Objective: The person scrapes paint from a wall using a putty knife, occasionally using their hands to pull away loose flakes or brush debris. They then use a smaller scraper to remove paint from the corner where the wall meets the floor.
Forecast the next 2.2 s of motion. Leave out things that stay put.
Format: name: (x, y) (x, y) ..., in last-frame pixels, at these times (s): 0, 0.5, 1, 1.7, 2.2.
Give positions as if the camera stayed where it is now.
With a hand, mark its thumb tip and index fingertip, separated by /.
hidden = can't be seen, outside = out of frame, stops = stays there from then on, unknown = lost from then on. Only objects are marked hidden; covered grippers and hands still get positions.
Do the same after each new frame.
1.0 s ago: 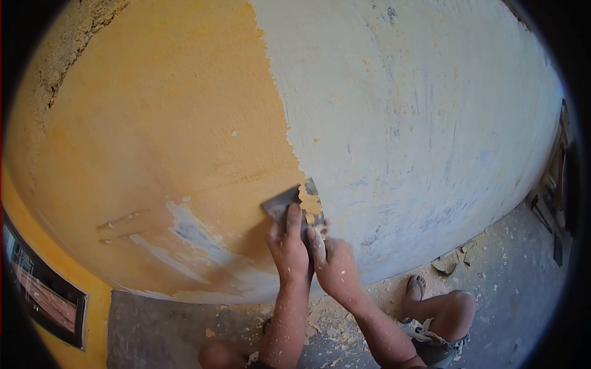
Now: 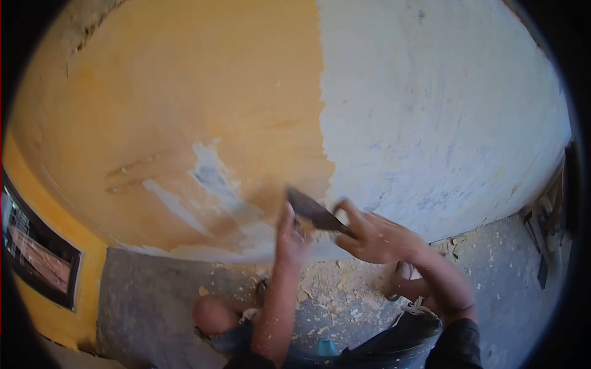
metal putty knife with wooden handle: (322, 217) (356, 265) (363, 228) (369, 216) (373, 217)
left hand: (282, 206)/(299, 193) (345, 261)/(351, 253) (351, 222)/(363, 218) (379, 210)/(376, 210) (385, 210)/(379, 211)
right hand: (339, 236)/(344, 216) (368, 268)/(365, 260) (379, 218)/(379, 228) (386, 219)/(387, 230) (384, 230)/(389, 236)

